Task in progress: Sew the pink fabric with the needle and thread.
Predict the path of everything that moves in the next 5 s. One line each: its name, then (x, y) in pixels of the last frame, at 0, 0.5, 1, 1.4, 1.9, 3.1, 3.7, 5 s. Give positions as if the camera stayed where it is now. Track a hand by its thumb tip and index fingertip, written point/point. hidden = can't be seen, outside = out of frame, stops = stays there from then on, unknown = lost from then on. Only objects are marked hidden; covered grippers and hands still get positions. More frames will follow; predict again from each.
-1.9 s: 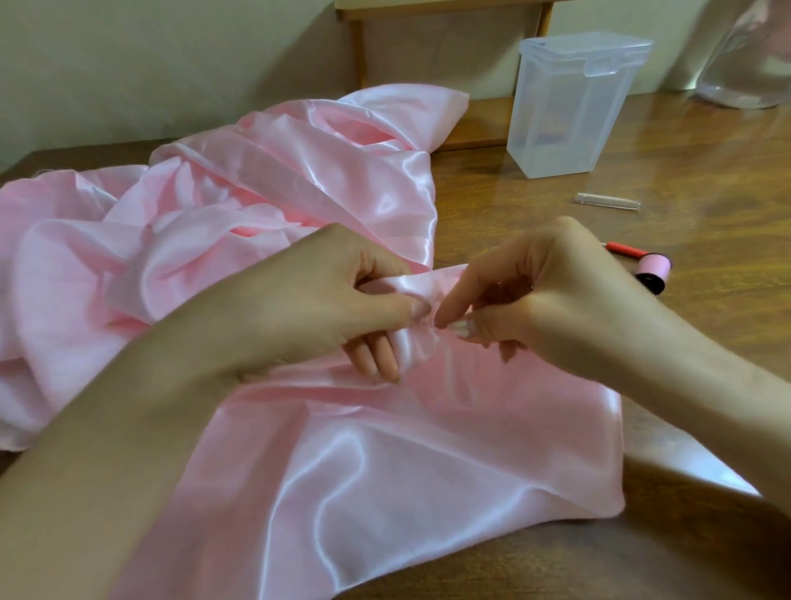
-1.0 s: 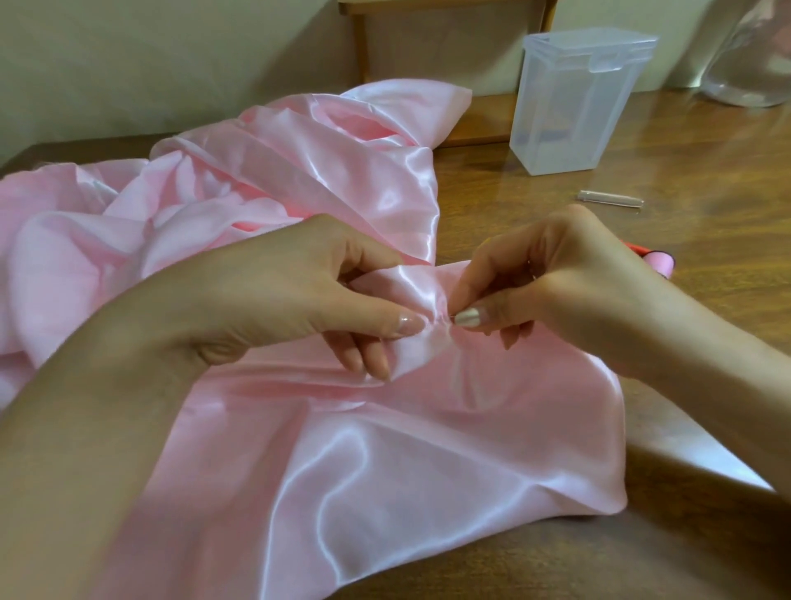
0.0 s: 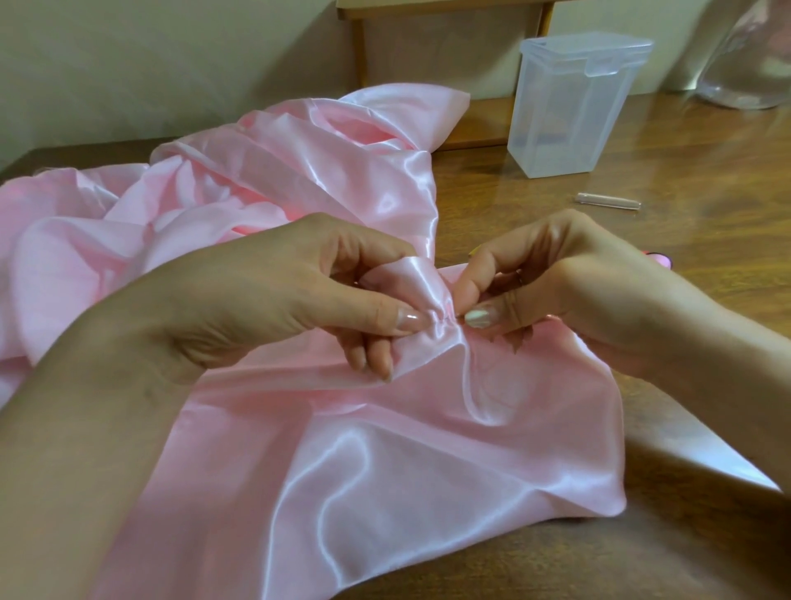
pink satin fabric: (307, 362) (307, 361) (306, 362) (307, 363) (307, 364) (306, 364) (307, 365) (315, 387)
left hand: (415, 333)/(398, 338) (418, 342)/(412, 345) (425, 338)/(406, 327) (425, 335)/(423, 334) (465, 361)/(416, 325) (422, 335)/(417, 330) (428, 327)/(410, 324) (427, 312)/(438, 334)
right hand: (465, 359)/(455, 336) (476, 377)/(459, 343) (485, 353)/(481, 342) (471, 383)/(462, 349) (459, 346)/(458, 338) (453, 349)/(455, 336) (457, 332)/(453, 329) (464, 331)/(432, 333)

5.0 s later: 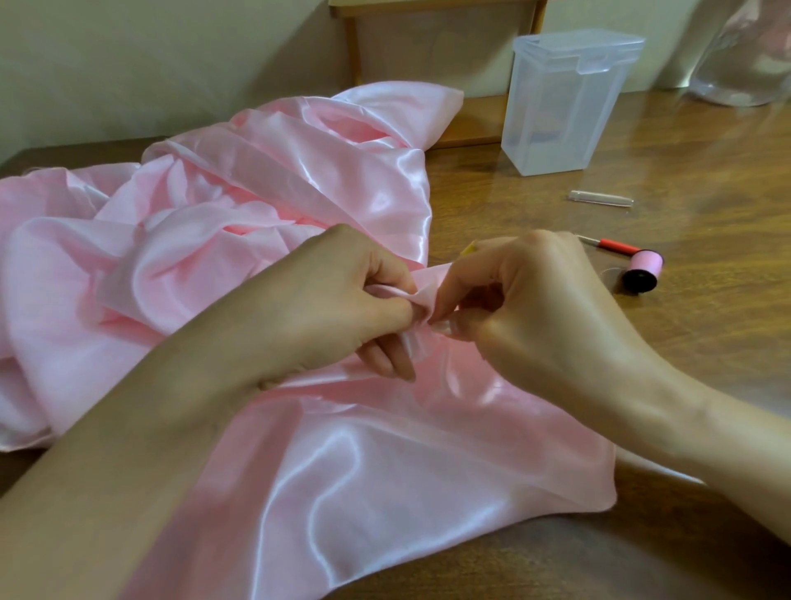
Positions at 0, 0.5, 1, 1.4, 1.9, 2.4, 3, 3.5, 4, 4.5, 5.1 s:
pink satin fabric: (307, 386) (296, 369) (296, 367) stops
sewing needle with pink thread: hidden (433, 322) (438, 317) (439, 313) (443, 312) (444, 311) (446, 313) (445, 315) (446, 315) (447, 323) (433, 307)
left hand: (419, 310)/(429, 332) (416, 332)/(432, 330) (424, 366)/(440, 342) (416, 334)/(421, 344) (420, 330)/(434, 329) (425, 343)/(419, 324) (421, 344)/(401, 324) (411, 331)/(405, 326) (411, 332)/(404, 326) (425, 346)/(439, 342) (402, 319)/(419, 323)
right hand: (457, 329)/(423, 330) (446, 323)/(437, 320) (448, 318)/(446, 319) (447, 318)/(447, 313) (450, 332)/(458, 327) (454, 335)/(461, 330) (457, 334)/(456, 327) (459, 337)/(456, 330) (452, 339)/(454, 330) (452, 340)/(454, 334) (427, 329)/(441, 326)

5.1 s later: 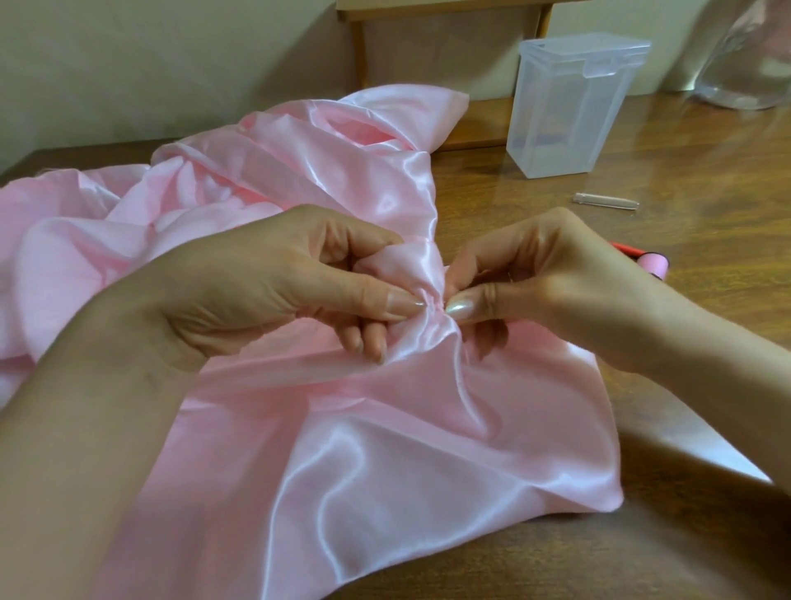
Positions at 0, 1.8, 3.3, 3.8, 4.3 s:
sewing needle with pink thread: (441, 308) (425, 282) (441, 270) (442, 258) (438, 292)
right hand: (434, 329)/(449, 326) (446, 295)/(464, 312) (450, 299)/(486, 291) (455, 271)/(475, 278) (433, 289)/(450, 267)

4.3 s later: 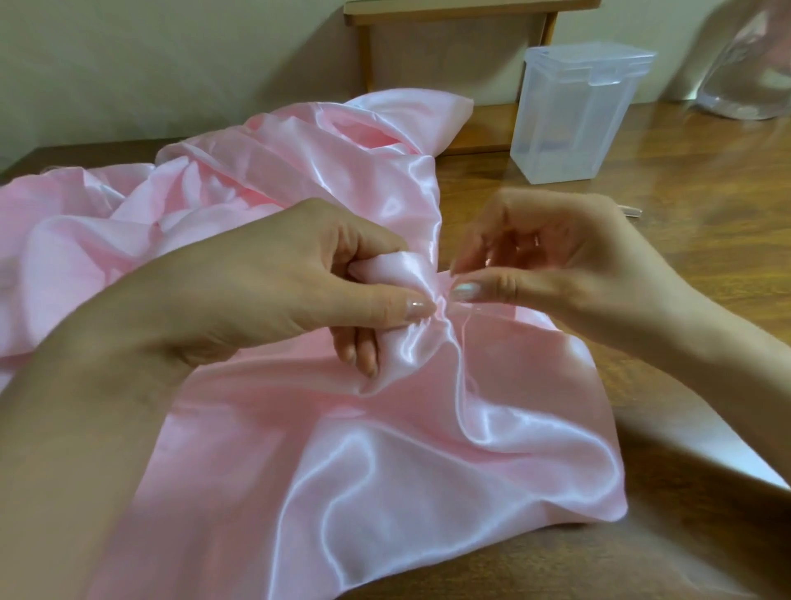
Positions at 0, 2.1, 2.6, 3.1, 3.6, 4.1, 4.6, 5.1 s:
pink satin fabric: (308, 364) hidden hidden (311, 370) (309, 368) (308, 383) (310, 385) (311, 372)
sewing needle with pink thread: (446, 297) (448, 289) (445, 299) hidden hidden hidden hidden (445, 322)
right hand: (442, 293)/(458, 272) (460, 330)/(497, 307) (457, 319)/(481, 312) (429, 310)/(470, 315) (443, 311)/(471, 308) (439, 352)/(446, 312) (450, 355)/(468, 346) (451, 331)/(472, 340)

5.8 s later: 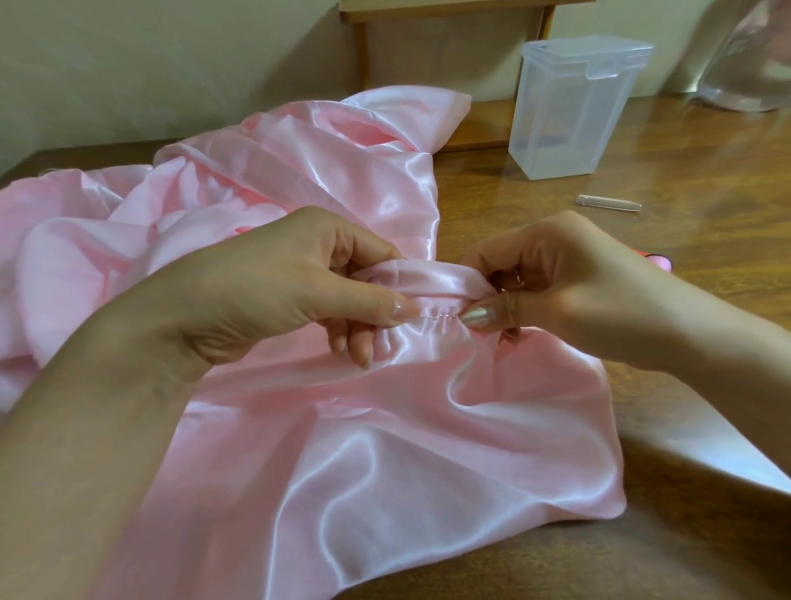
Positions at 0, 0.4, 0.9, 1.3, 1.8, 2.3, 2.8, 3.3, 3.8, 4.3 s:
sewing needle with pink thread: (440, 315) (426, 301) (449, 299) (450, 306) (453, 312) (453, 317) (457, 304) hidden hidden hidden
left hand: (412, 322)/(410, 335) (421, 329)/(378, 316) (401, 316)/(411, 309) (402, 320)/(420, 313) (403, 326)/(429, 319) (404, 332)/(436, 324) (417, 346)/(439, 317) (417, 329)/(452, 325) (416, 325)/(442, 327) (418, 314)/(448, 308)
right hand: (452, 325)/(466, 332) (435, 312)/(464, 239) (454, 307)/(456, 297) (454, 314)/(447, 302) (459, 329)/(444, 324) (463, 329)/(441, 323) (469, 326)/(457, 320) (458, 324)/(428, 290) (442, 331)/(440, 325) (442, 292)/(468, 315)

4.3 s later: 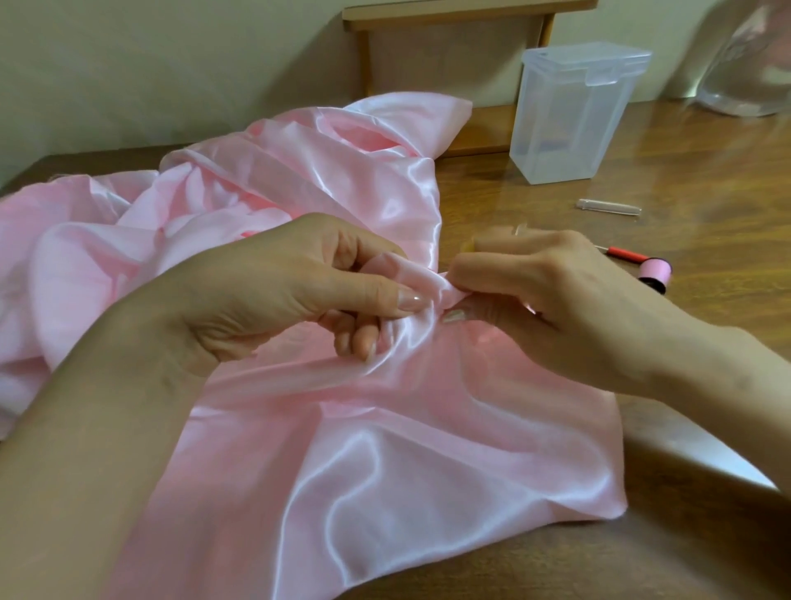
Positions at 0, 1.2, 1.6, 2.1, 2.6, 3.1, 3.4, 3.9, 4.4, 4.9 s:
pink satin fabric: (308, 367) (302, 366) (304, 364) (306, 367) (309, 374) (308, 376) (311, 379) (313, 394) (308, 391) (324, 402)
sewing needle with pink thread: hidden hidden (403, 238) hidden hidden hidden hidden hidden hidden (446, 268)
left hand: (421, 316)/(450, 311) (424, 289)/(460, 288) (419, 272)/(433, 277) (442, 292)/(471, 282) (445, 288)/(476, 286) (431, 284)/(454, 276) (445, 306)/(448, 303) (454, 307)/(461, 308) (460, 311)/(450, 298) (472, 311)/(447, 307)
right hand: (445, 295)/(470, 318) (445, 309)/(447, 251) (452, 279)/(424, 230) (452, 269)/(447, 267) (449, 276)/(447, 262) (471, 276)/(443, 216) (438, 287)/(438, 275) (478, 269)/(462, 283) (462, 255)/(467, 252) (446, 254)/(458, 257)

